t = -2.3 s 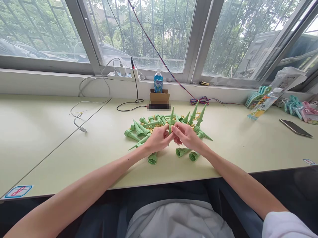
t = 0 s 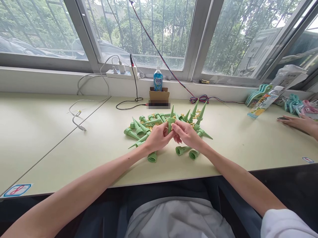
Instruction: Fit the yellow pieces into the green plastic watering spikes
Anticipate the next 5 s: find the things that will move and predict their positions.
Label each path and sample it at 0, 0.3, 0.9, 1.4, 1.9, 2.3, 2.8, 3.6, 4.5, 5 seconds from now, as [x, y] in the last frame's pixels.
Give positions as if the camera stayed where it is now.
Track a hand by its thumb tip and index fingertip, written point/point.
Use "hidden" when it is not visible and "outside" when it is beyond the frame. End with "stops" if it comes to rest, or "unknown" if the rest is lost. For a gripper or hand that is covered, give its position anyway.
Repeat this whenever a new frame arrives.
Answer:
green plastic watering spike: [170, 127] [171, 125] [173, 125] [178, 126] [178, 126] [178, 126] [179, 126] [178, 127] [177, 127] [175, 126]
left hand: [176, 131]/[165, 135] [177, 130]/[165, 133] [177, 130]/[168, 133] [179, 131]/[175, 134] [179, 131]/[174, 134] [179, 131]/[175, 135] [181, 133]/[177, 136] [180, 132]/[176, 138] [180, 132]/[173, 138] [178, 129]/[169, 137]
right hand: [172, 125]/[177, 134] [175, 122]/[178, 132] [176, 120]/[177, 130] [179, 117]/[178, 129] [178, 117]/[180, 130] stops

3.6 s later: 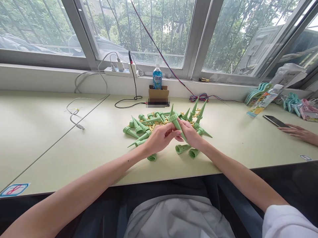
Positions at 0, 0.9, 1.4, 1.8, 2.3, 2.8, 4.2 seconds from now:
green plastic watering spike: [177, 126] [177, 125] [175, 125] [175, 124] [174, 124] [173, 124] [171, 128]
left hand: [180, 131]/[175, 136] [180, 130]/[173, 137] [178, 127]/[168, 136] [177, 128]/[170, 136] [177, 128]/[169, 136] [174, 129]/[167, 136] [175, 131]/[165, 140]
right hand: [177, 118]/[179, 130] [177, 118]/[179, 131] [177, 117]/[181, 128] [177, 117]/[181, 128] [177, 117]/[182, 128] [177, 117]/[180, 128] [172, 123]/[178, 132]

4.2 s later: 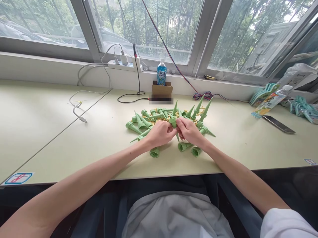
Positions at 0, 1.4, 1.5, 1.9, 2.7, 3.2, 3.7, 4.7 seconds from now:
green plastic watering spike: [174, 125] [178, 121] [178, 121] [180, 120] [182, 118] [183, 113] [175, 119] [171, 123]
left hand: [178, 129]/[168, 136] [180, 139]/[175, 140] [181, 141]/[175, 140] [185, 142]/[176, 142] [181, 145]/[180, 141] [185, 138]/[174, 138] [182, 131]/[178, 118] [175, 126]/[177, 117]
right hand: [176, 120]/[181, 130] [180, 115]/[183, 125] [180, 115]/[183, 125] [184, 112]/[184, 123] [185, 112]/[183, 119] [188, 111]/[185, 118] [179, 117]/[179, 125] [174, 121]/[176, 129]

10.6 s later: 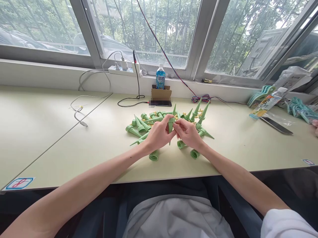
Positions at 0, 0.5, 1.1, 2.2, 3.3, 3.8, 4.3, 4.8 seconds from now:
green plastic watering spike: [171, 126] [171, 126] [171, 127] [160, 116] [164, 120] [166, 122] stops
small yellow plastic valve: hidden hidden hidden hidden hidden [177, 118] [173, 120] [171, 123]
left hand: [177, 129]/[176, 120] [176, 130]/[176, 120] [176, 130]/[176, 121] [168, 118]/[164, 109] [172, 122]/[169, 114] [173, 125]/[171, 115] stops
right hand: [174, 125]/[175, 129] [174, 124]/[176, 131] [174, 124]/[179, 134] [180, 122]/[178, 123] [178, 126]/[176, 129] [179, 119]/[178, 120] [176, 121]/[174, 122] [175, 122]/[174, 124]

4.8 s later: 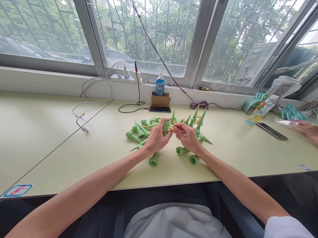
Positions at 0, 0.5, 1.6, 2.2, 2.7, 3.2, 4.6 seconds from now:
green plastic watering spike: [165, 129] [166, 129] [167, 130] [170, 133] [169, 132] [169, 132] [170, 135]
left hand: [173, 131]/[171, 123] [173, 131]/[171, 123] [174, 132]/[172, 125] [175, 136]/[175, 128] [175, 135]/[174, 128] [176, 135]/[174, 128] [176, 138]/[175, 133]

